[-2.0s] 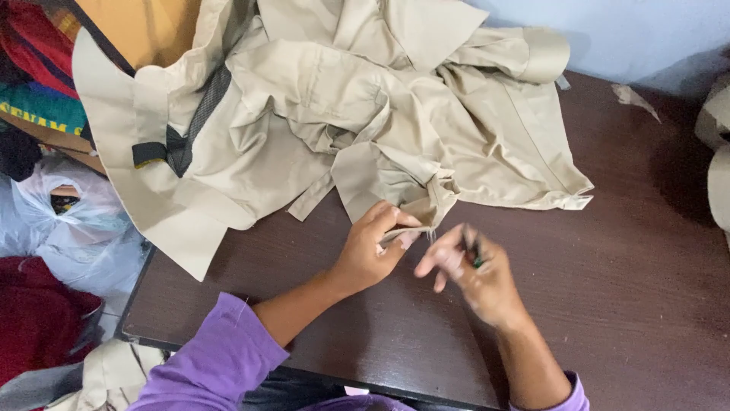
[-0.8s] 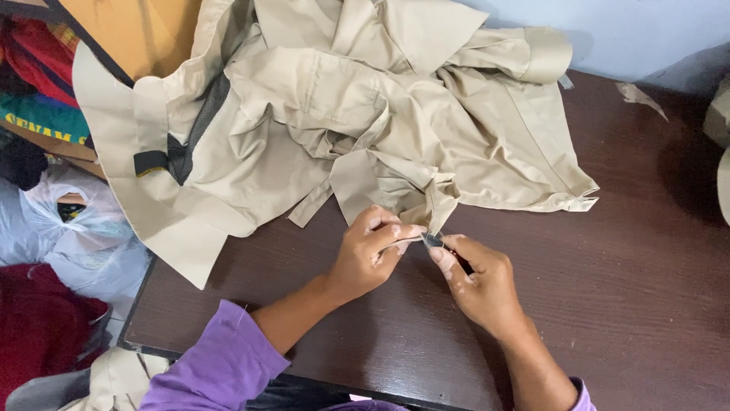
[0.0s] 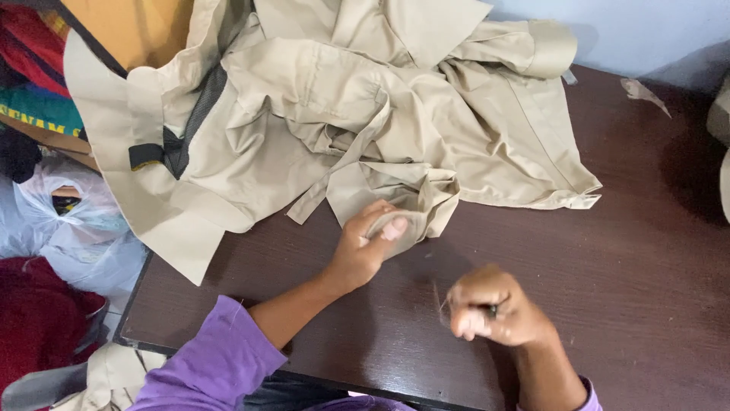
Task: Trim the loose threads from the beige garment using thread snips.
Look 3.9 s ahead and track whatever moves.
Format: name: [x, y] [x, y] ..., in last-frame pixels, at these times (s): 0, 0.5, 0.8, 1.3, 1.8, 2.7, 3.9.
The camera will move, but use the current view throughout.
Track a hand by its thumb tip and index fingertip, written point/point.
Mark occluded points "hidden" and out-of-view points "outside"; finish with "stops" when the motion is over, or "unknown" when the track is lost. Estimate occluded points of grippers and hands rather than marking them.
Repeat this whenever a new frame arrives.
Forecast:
black thread snips: [488, 309] [457, 262] [434, 271] [450, 248] [442, 258] [445, 241] [457, 238]
long pale loose thread: [440, 306] [389, 327] stops
left hand: [403, 225]/[408, 229] [424, 243]/[420, 244] [412, 226]/[416, 227] [407, 222]/[407, 224] [425, 234]/[426, 235] [417, 223]/[420, 223] [417, 236]/[414, 215]
right hand: [490, 330]/[458, 333] [441, 243]/[436, 238] [419, 267]/[421, 254] [432, 245]/[447, 238] [443, 254]/[437, 245] [429, 237]/[438, 235] [453, 236]/[446, 214]

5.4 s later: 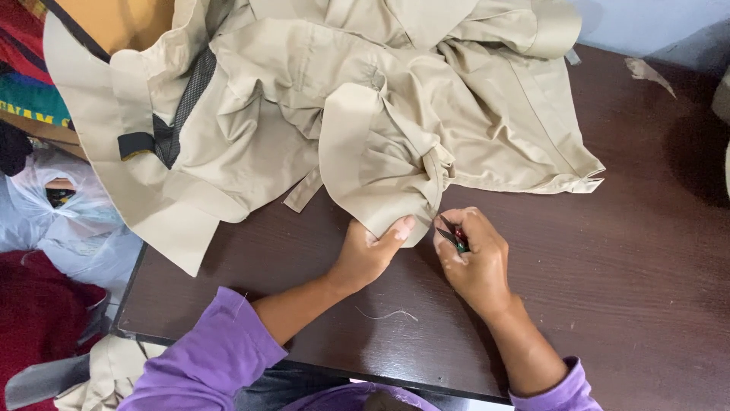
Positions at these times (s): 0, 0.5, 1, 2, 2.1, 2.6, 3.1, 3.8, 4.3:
black thread snips: [453, 234] [451, 224] [443, 221] [449, 215] [456, 224] [470, 211] [480, 212] [499, 199] [478, 255]
left hand: [415, 220]/[410, 219] [400, 206]/[399, 200] [396, 207]/[394, 194] [405, 211]/[403, 197] [420, 220]/[415, 199] [432, 236]/[426, 218] [342, 161]/[367, 171] [346, 161]/[388, 162] [390, 208]/[406, 206]
right hand: [444, 228]/[439, 225] [436, 225]/[439, 212] [433, 224]/[443, 211] [438, 219]/[438, 216] [434, 219]/[439, 216] [443, 212]/[441, 216] [455, 215]/[459, 221] [478, 205]/[471, 202] [443, 224]/[452, 215]

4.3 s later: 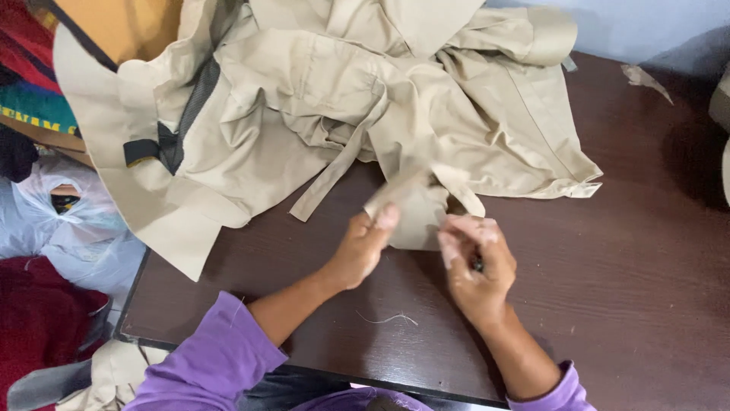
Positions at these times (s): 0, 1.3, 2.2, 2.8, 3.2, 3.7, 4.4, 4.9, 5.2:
black thread snips: [476, 260] [453, 227] [448, 240] [424, 262] [510, 208] [474, 224] [466, 226] [475, 222] [472, 229]
left hand: [389, 214]/[405, 212] [383, 198]/[398, 203] [399, 203]/[415, 206] [388, 199]/[407, 206] [351, 168]/[377, 169] [359, 170]/[351, 153] [392, 205]/[398, 183] [406, 233]/[420, 231] [378, 211]/[390, 217]
right hand: [442, 229]/[450, 221] [445, 240]/[456, 221] [439, 240]/[446, 231] [421, 250]/[418, 251] [484, 194]/[478, 199] [434, 238]/[444, 220] [436, 228]/[435, 228] [444, 226]/[446, 231] [436, 222]/[449, 222]

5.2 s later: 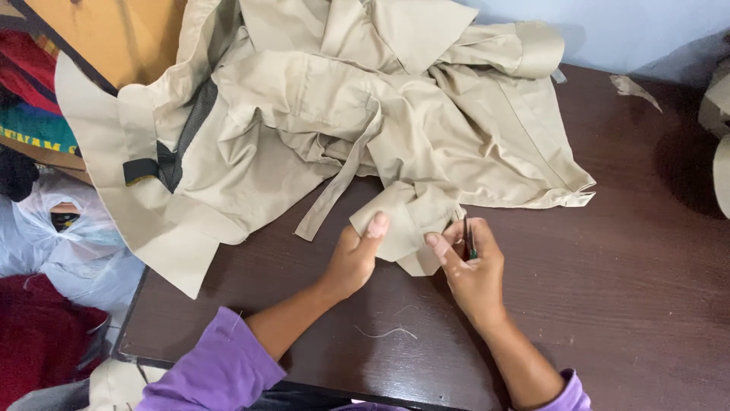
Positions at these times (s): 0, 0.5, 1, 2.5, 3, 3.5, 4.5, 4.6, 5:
black thread snips: [469, 241] [456, 269] [446, 257] [441, 242] [450, 279] [441, 243] stops
left hand: [375, 225]/[388, 230] [403, 221]/[407, 223] [416, 238]/[413, 237] [410, 235]/[407, 217] [406, 231]/[406, 217] [392, 219]/[393, 202] stops
right hand: [433, 235]/[446, 234] [425, 269]/[417, 271] [435, 255]/[433, 246] [431, 245]/[432, 246] [412, 279]/[408, 277] [429, 248]/[437, 237] [430, 251]/[438, 242] stops

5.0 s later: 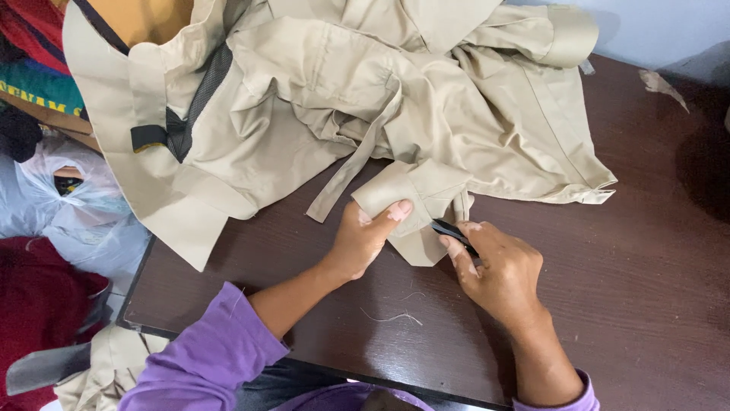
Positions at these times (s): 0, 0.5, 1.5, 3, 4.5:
black thread snips: [454, 235] [454, 234] [468, 246] [450, 258] [475, 258]
left hand: [411, 205]/[405, 187] [414, 211]/[412, 193] [433, 234]/[436, 228] [429, 226]/[426, 211] [429, 238]/[436, 211]
right hand: [445, 240]/[458, 229] [443, 244]/[450, 232] [454, 237]/[449, 226] [435, 249]/[430, 240] [453, 251]/[445, 257]

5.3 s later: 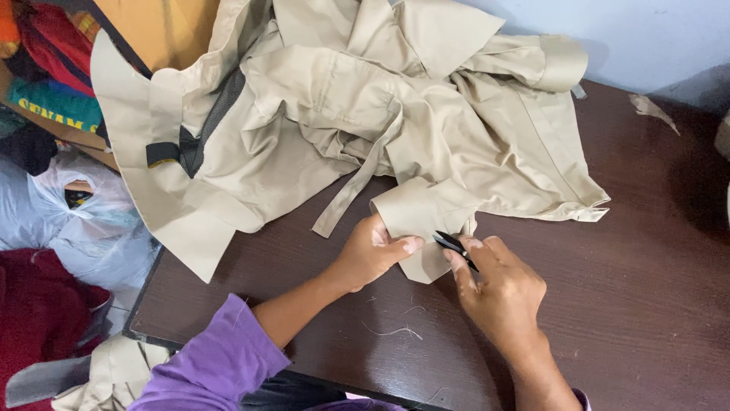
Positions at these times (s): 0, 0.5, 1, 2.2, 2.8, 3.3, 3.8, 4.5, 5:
beige long-sleeved shirt: [349, 121] [350, 121] [349, 122] [347, 123] [350, 123] [439, 132] [449, 136] [453, 134] [357, 128]
black thread snips: [455, 248] [455, 251] [461, 250] [478, 261] [479, 265] [423, 251] [426, 252] [419, 255] [499, 268]
left hand: [421, 242]/[424, 216] [422, 243]/[424, 223] [422, 245]/[426, 223] [419, 258]/[428, 254] [424, 252]/[427, 238] [392, 250]/[395, 219] [392, 246]/[391, 218] [389, 252]/[394, 217] [416, 231]/[406, 208]
right hand: [452, 249]/[462, 239] [453, 253]/[460, 243] [459, 254]/[460, 244] [446, 249]/[456, 236] [450, 259]/[453, 253] [426, 266]/[433, 252] [426, 270]/[430, 257] [421, 273]/[427, 260] [465, 278]/[458, 271]

